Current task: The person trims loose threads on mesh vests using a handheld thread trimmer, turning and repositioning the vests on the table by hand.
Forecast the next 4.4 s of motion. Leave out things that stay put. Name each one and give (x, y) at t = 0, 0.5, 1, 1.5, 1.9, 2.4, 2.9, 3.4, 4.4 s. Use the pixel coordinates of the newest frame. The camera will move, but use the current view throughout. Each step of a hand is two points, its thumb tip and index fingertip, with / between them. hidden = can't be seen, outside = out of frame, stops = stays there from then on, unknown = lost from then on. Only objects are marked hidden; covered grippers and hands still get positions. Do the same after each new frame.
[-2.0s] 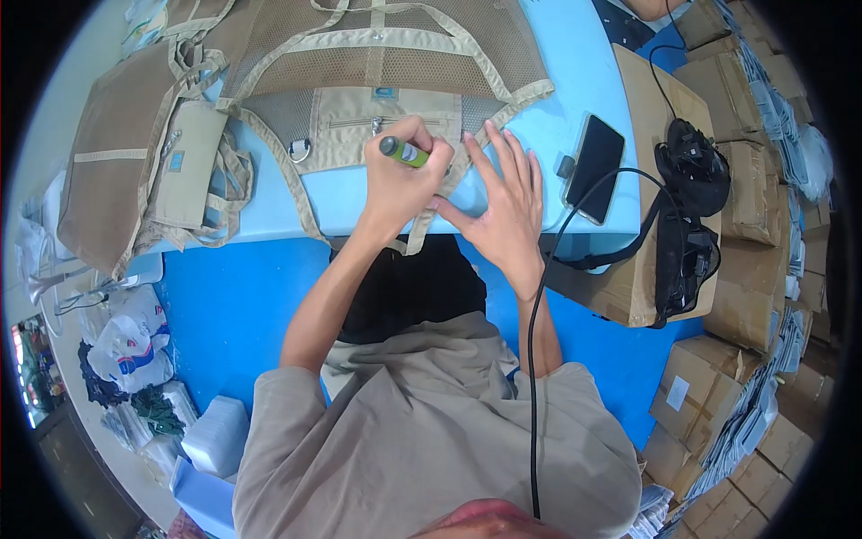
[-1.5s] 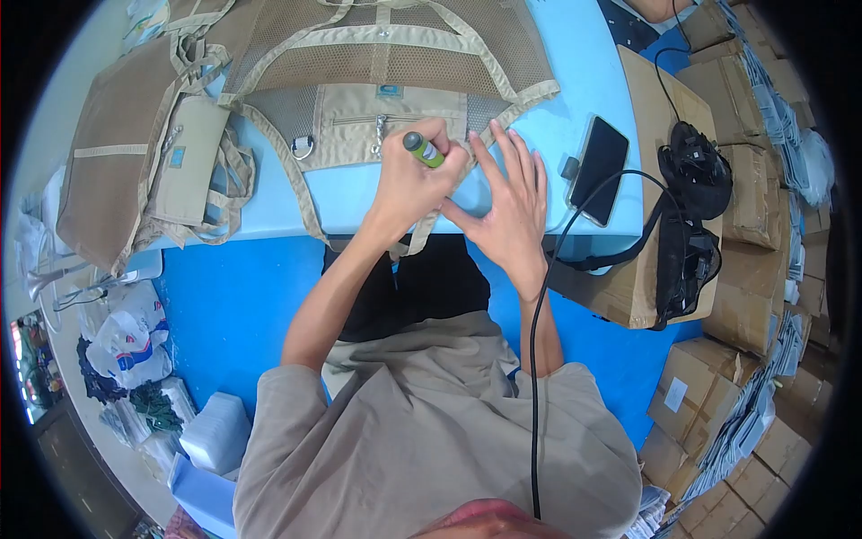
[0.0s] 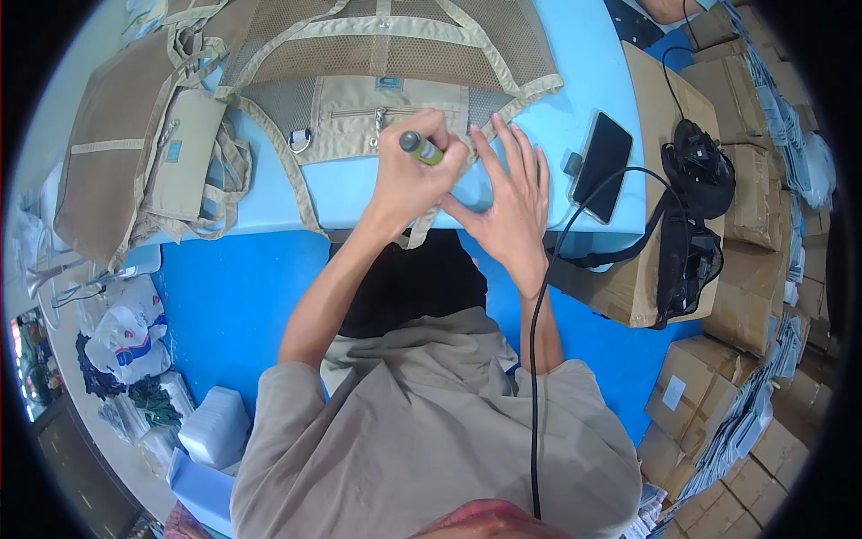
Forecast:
green handheld thread trimmer: (426, 151) (422, 151) (424, 147) (425, 148) (421, 143) (422, 145) (418, 142) (387, 162) (381, 148)
left hand: (452, 142)/(431, 152) (449, 137)/(428, 149) (451, 140)/(430, 150) (454, 141)/(433, 152) (445, 137)/(428, 148) (447, 137)/(429, 146) (444, 133)/(425, 146) (420, 126)/(406, 153) (415, 117)/(396, 142)

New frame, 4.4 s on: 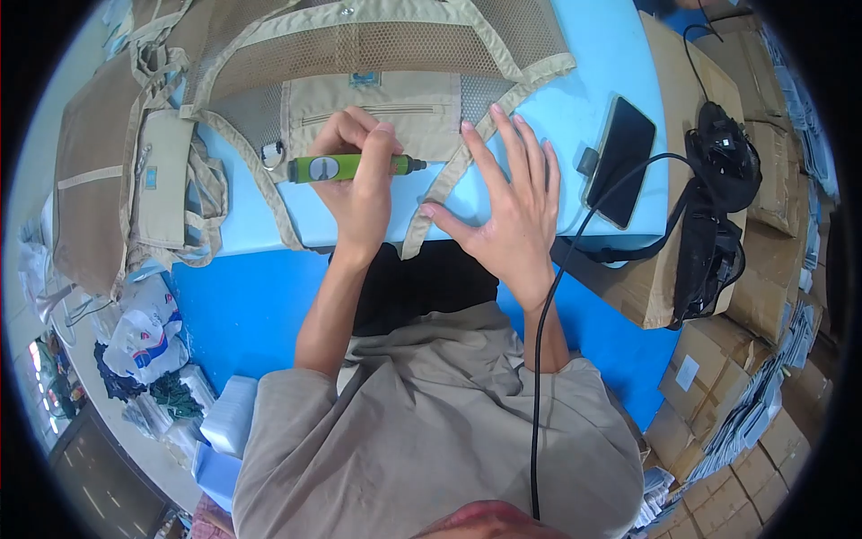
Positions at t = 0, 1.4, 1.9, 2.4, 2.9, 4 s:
green handheld thread trimmer: (353, 167) (247, 187) (247, 198) (241, 180) (245, 164) (229, 217)
tan mesh vest with zip pocket: (347, 34) (316, 28) (316, 28) (343, 58) (337, 57) (300, 80)
left hand: (390, 125)/(370, 158) (252, 205)/(260, 177) (257, 206)/(257, 183) (243, 186)/(239, 171) (265, 175)/(255, 178) (251, 207)/(242, 199)
right hand: (425, 208)/(466, 128) (480, 65)/(466, 81) (382, 394)/(257, 404) outside (292, 310)/(268, 281) (293, 69)/(280, 91)

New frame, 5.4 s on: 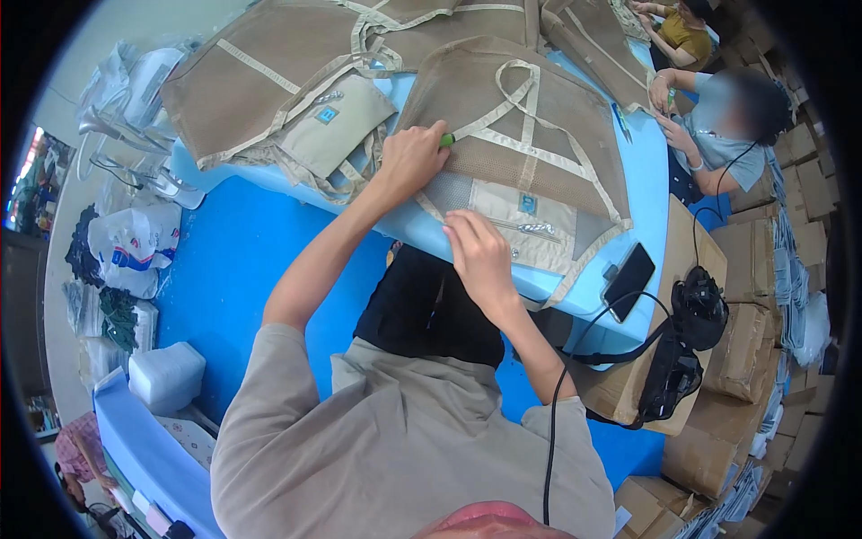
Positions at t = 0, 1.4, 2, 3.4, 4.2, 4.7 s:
green handheld thread trimmer: (443, 140) (449, 144) (453, 164) stops
left hand: (445, 149)/(437, 136) (489, 144)/(470, 152) (478, 156)/(467, 170) (476, 164)/(463, 171) stops
right hand: (448, 229)/(450, 219) (479, 228)/(472, 198) (466, 228)/(471, 199) stops

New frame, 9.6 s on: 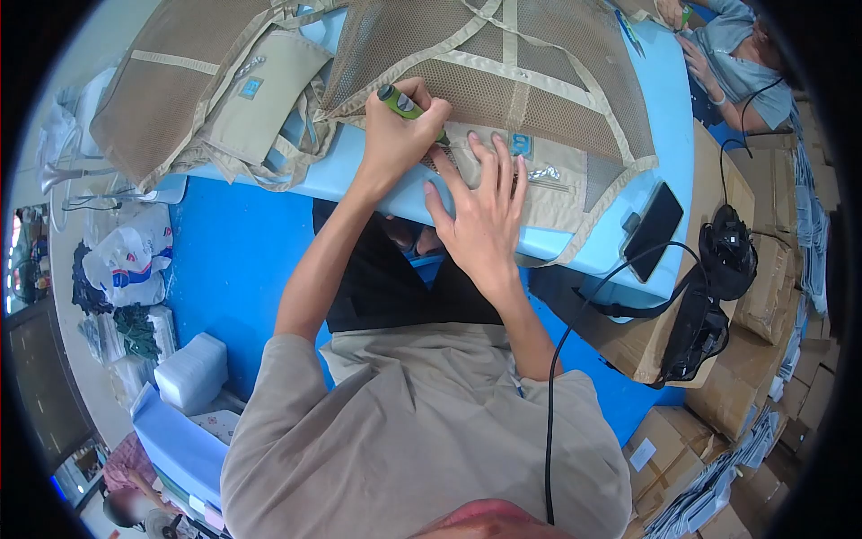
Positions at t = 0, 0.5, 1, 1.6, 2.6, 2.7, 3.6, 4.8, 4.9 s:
green handheld thread trimmer: (408, 108) (408, 108) (408, 109) (377, 116) (366, 103) (363, 104) (434, 295) (558, 165) (553, 136)
tan mesh vest with zip pocket: hidden hidden hidden (512, 87) (511, 91) (512, 89) (487, 100) (500, 83) (501, 82)
left hand: (440, 103)/(425, 116) (441, 102)/(423, 117) (441, 104)/(427, 117) (404, 79)/(395, 106) (373, 64)/(379, 92) (371, 63)/(377, 92) (471, 309)/(444, 313) (601, 151)/(572, 177) (593, 116)/(573, 148)

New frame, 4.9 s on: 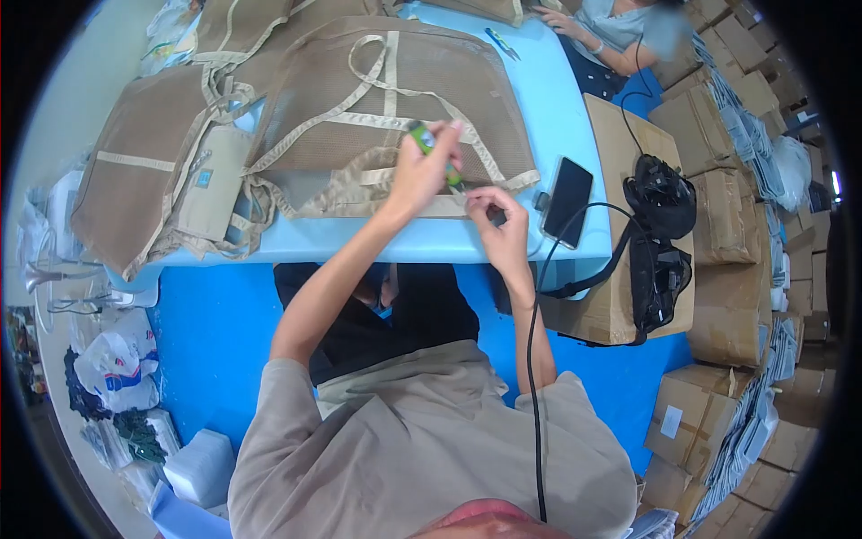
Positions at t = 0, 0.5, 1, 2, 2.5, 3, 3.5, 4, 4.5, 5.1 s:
green handheld thread trimmer: (434, 152) (420, 167) stops
left hand: (458, 124)/(453, 155) (446, 151)/(438, 169) (453, 159)/(436, 171) (445, 166)/(430, 173) stops

